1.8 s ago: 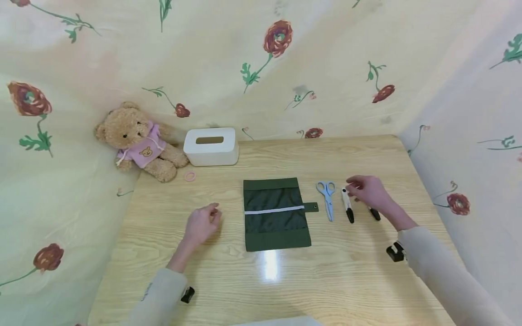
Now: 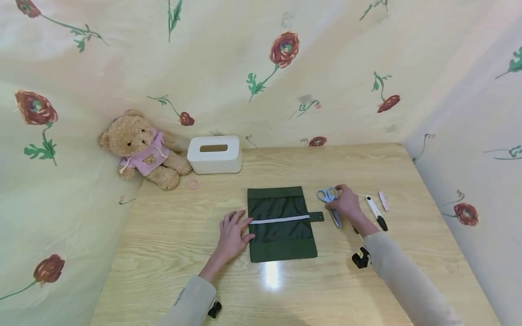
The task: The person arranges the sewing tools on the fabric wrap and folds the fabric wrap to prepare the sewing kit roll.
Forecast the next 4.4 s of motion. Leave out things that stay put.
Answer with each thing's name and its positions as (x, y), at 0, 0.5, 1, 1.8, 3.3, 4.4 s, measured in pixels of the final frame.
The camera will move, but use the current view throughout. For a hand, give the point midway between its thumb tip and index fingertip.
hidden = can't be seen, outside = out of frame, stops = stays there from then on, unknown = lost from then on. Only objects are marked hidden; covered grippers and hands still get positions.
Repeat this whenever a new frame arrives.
light blue scissors: (332, 205) (330, 204) (311, 195) (271, 192) (255, 198) (256, 204)
right hand: (340, 197) (339, 195) (322, 186) (282, 181) (266, 188) (266, 194)

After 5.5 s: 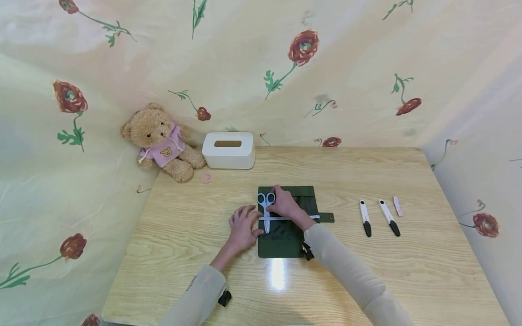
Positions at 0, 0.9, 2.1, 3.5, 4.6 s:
right hand: (278, 201) (278, 205) (277, 206) (375, 210) (372, 212)

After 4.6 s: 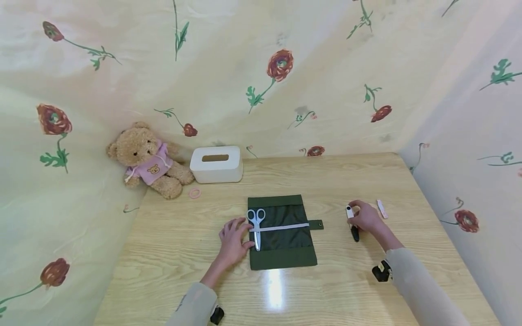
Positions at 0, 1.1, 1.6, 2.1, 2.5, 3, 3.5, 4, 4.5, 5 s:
white thread snips with black cap: (352, 224) (351, 222) (338, 219) (311, 212) (289, 209) (272, 207) (268, 210) (269, 216) (269, 221) (269, 224)
left hand: (262, 235) (264, 229) (272, 230) stops
right hand: (358, 215) (357, 212) (344, 208) (319, 200) (297, 197) (280, 195) (276, 199) (277, 206) (277, 210) (277, 213)

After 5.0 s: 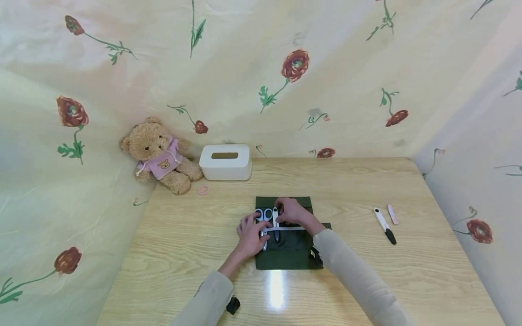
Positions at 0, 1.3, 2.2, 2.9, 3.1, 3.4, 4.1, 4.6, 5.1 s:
white thread snips with black cap: (385, 226) (385, 226) (385, 226) (385, 226) (385, 226) (385, 226) (383, 229) (376, 225) (354, 219)
left hand: (279, 232) (279, 232) (279, 229) (289, 227) (290, 228) (290, 229) stops
right hand: (284, 214) (284, 218) (318, 197) (385, 204) (393, 208) (393, 214) (387, 219) (380, 216) (359, 206)

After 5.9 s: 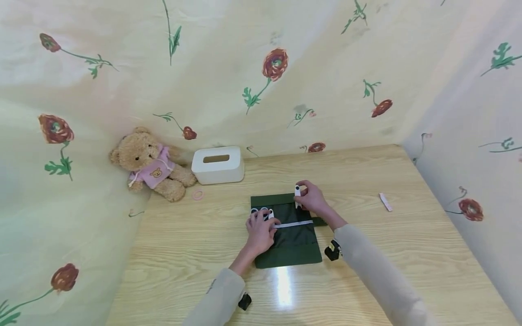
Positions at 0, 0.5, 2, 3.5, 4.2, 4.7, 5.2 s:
white thread snips with black cap: (298, 201) (285, 204) (282, 214) (282, 219) (282, 221) stops
right hand: (303, 191) (291, 193) (287, 203) (287, 208) (288, 210) stops

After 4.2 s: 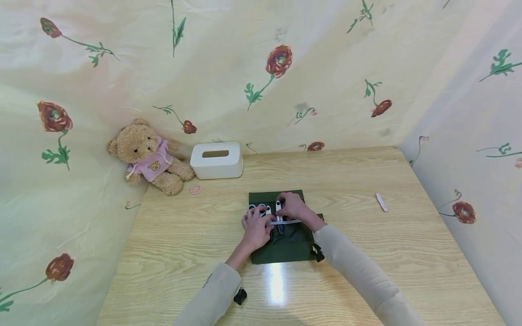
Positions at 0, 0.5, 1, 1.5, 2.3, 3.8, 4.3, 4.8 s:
right hand: (285, 207) (286, 209) (286, 210) (286, 211) (286, 213) (394, 194) (388, 198) (386, 200)

